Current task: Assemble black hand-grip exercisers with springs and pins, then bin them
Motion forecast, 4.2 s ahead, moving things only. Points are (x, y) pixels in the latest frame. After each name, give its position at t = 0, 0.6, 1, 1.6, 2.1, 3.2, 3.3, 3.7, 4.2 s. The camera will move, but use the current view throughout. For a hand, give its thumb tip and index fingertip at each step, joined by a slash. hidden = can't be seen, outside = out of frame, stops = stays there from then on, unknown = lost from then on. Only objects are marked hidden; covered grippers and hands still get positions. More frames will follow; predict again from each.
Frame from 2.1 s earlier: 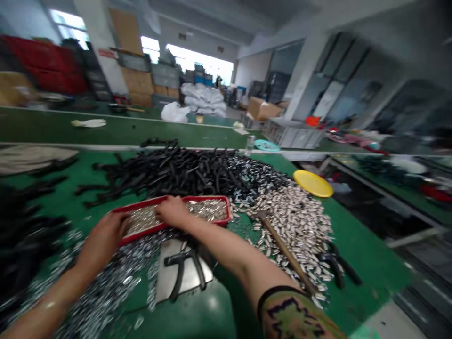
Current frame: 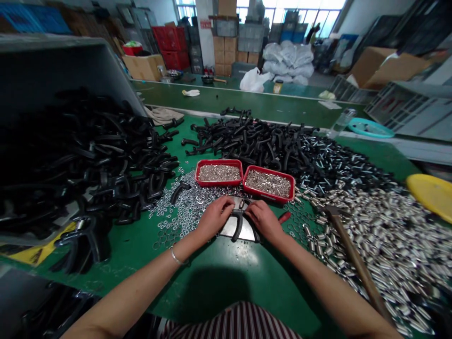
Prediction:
wooden-handled claw hammer: (352, 253) (352, 253) (352, 253) (357, 233) (288, 226) (290, 238) (291, 239) (290, 239) (290, 232)
left hand: (233, 205)/(234, 207) (240, 209)/(239, 210) (244, 209)/(240, 211) (238, 201)/(237, 199) (210, 168)/(210, 170) (252, 199)/(253, 201) (252, 199)/(253, 201) (252, 201)/(253, 203) (254, 206)/(252, 201)
right hand: (246, 212)/(246, 213) (249, 214)/(244, 212) (305, 227)/(297, 223) (350, 236)/(351, 235) (283, 233)/(285, 240) (286, 231)/(283, 239) (286, 231)/(283, 239) (285, 231)/(282, 239) (288, 226)/(287, 238)

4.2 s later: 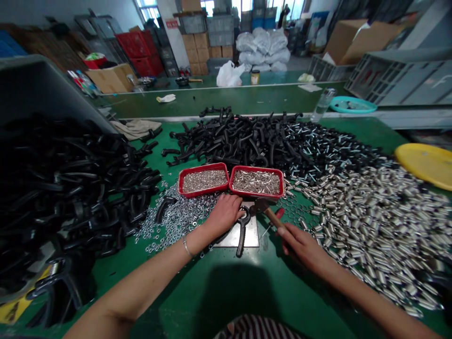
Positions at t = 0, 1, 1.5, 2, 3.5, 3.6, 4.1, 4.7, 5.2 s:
black hand-grip exerciser: (240, 225) (233, 222) (236, 224) (55, 285) stops
wooden-handled claw hammer: (284, 231) (259, 227) hidden hidden (335, 271) stops
small steel spring: hidden hidden hidden hidden hidden hidden (302, 189) (256, 213) (252, 218)
left hand: (243, 210)/(241, 205) (228, 232)/(226, 231) (229, 234)/(225, 231) (43, 309)/(45, 305) (175, 218)/(176, 215) (181, 217)/(182, 217) (238, 224)/(236, 227) (255, 211)/(254, 210) (250, 220)/(249, 220)
right hand: (279, 228)/(281, 239) (261, 223)/(268, 231) unknown

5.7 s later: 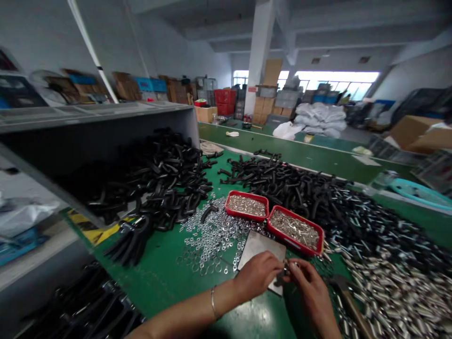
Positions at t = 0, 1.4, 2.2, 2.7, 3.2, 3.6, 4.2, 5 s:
black slotted grip handle: (208, 212) hidden (269, 259) (259, 258) (266, 247) (271, 252) (270, 262) (272, 264)
small steel spring: (286, 267) (290, 267) (286, 261) (261, 232) (265, 234) (270, 239) stops
black-knobbed adjusting screw: hidden (282, 272) (287, 270) (290, 269) (297, 275) (280, 255) (303, 275) (286, 268)
right hand: (289, 263)/(289, 261) (293, 264)/(294, 264) (286, 260)/(285, 259) (288, 258)/(286, 260) (296, 254)/(293, 255) (284, 255)/(279, 258) (312, 262)/(308, 255) (299, 269)/(293, 269)

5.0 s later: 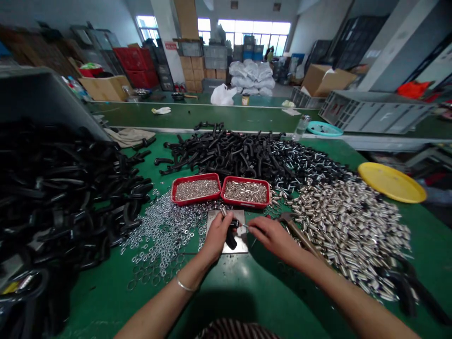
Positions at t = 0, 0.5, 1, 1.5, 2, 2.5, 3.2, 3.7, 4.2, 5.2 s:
black slotted grip handle: (232, 233) (227, 237) (231, 235) (224, 227) (220, 235) (223, 238) (221, 237) (224, 239) (228, 239) (219, 228)
small steel spring: (223, 213) (222, 218) (229, 212) (220, 210) (216, 219) (218, 219) (217, 221) (221, 229) (231, 221) (233, 221)
black-knobbed adjusting screw: (242, 231) (234, 234) (236, 227) (230, 225) (229, 233) (229, 233) hidden hidden hidden hidden
left hand: (233, 212)/(234, 218) (231, 221)/(230, 224) (235, 216)/(233, 218) (229, 216)/(224, 218) (226, 222)/(223, 224) (225, 220)/(224, 227) (224, 221)/(226, 223) (227, 226)/(229, 228) (232, 227)/(230, 229) (231, 200)/(233, 201)
right hand: (252, 226)/(249, 228) (238, 238)/(239, 239) (240, 237)/(236, 230) (231, 226)/(232, 229) (228, 238)/(233, 241) (226, 239)/(235, 241) (226, 237)/(231, 242) (233, 232)/(228, 253) (231, 244)/(233, 242) (295, 231)/(298, 233)

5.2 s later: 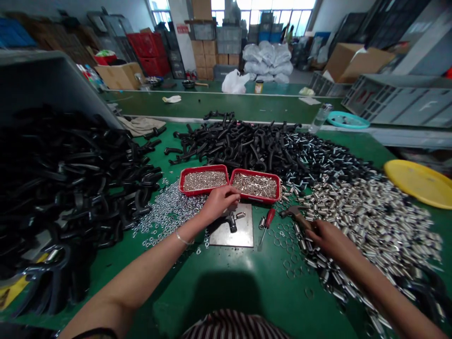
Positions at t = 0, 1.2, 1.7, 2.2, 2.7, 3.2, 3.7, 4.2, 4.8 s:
wooden-handled claw hammer: (318, 236) (271, 231) (279, 246) stops
black slotted grip handle: (225, 221) (227, 222) (238, 245) (241, 247) (243, 248) (247, 255) (243, 246) (228, 237) (227, 235)
black hooked grip handle: hidden hidden hidden hidden (225, 236) (236, 228) (234, 242) (229, 216) (222, 221)
small steel spring: (240, 216) (235, 217) (259, 226) (249, 225) (247, 221) (249, 225) (250, 241) (236, 221) (236, 219)
left hand: (239, 195)/(241, 195) (234, 227)/(225, 206) (230, 173)/(229, 174) (227, 153)/(223, 151) (231, 218)/(236, 225) (241, 228)/(241, 235) (246, 261)/(234, 245) (234, 223)/(225, 219) (242, 182)/(242, 184)
right hand: (305, 231)/(308, 233) (259, 224)/(253, 211) (252, 228)/(242, 236) (247, 227)/(244, 233) (246, 221)/(250, 226) (248, 229)/(251, 233) (241, 242)/(236, 245) (245, 206)/(245, 205) (250, 186)/(249, 188)

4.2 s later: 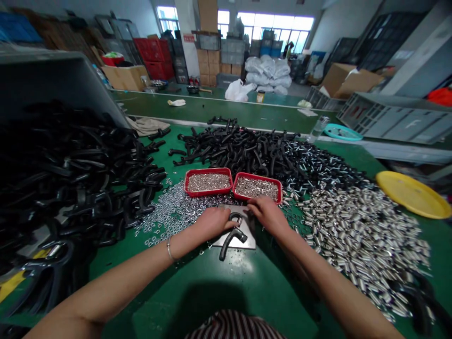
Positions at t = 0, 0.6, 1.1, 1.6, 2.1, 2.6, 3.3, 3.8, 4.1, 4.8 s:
wooden-handled claw hammer: (292, 260) (292, 260) (292, 260) (292, 260) (292, 260) (282, 250) (274, 233) (293, 246) (322, 266) (311, 256)
red-handled screwdriver: (275, 220) (275, 220) (275, 220) (275, 220) (275, 220) (275, 220) (275, 220) (275, 220) (275, 220) (263, 204)
black slotted grip handle: (232, 237) (230, 236) (230, 236) (229, 236) (229, 239) (236, 234) (236, 232) (237, 232) (240, 235) (241, 234)
black hooked grip handle: (232, 218) (225, 222) (228, 220) (234, 215) (236, 215) (235, 215) (235, 217) (232, 218) (228, 228) (229, 228)
small steel spring: (239, 222) (239, 220) (239, 220) (239, 221) (239, 222) (239, 223) (239, 221) (239, 221) (233, 214) (231, 213)
left hand: (238, 223)/(229, 220) (245, 185)/(245, 187) (230, 210)/(230, 209) (232, 217)/(228, 221) (235, 220)/(232, 223) (234, 235)/(236, 223) (234, 235)/(233, 216) (234, 230)/(230, 209) (226, 222)/(227, 214) (232, 229)/(229, 218)
right hand: (249, 207)/(248, 207) (253, 189)/(252, 190) (254, 213)/(252, 215) (246, 213)/(247, 218) (246, 212)/(248, 213) (265, 224)/(271, 218) (267, 228)/(265, 220) (285, 234)/(287, 227) (300, 231)/(299, 228) (254, 204)/(255, 203)

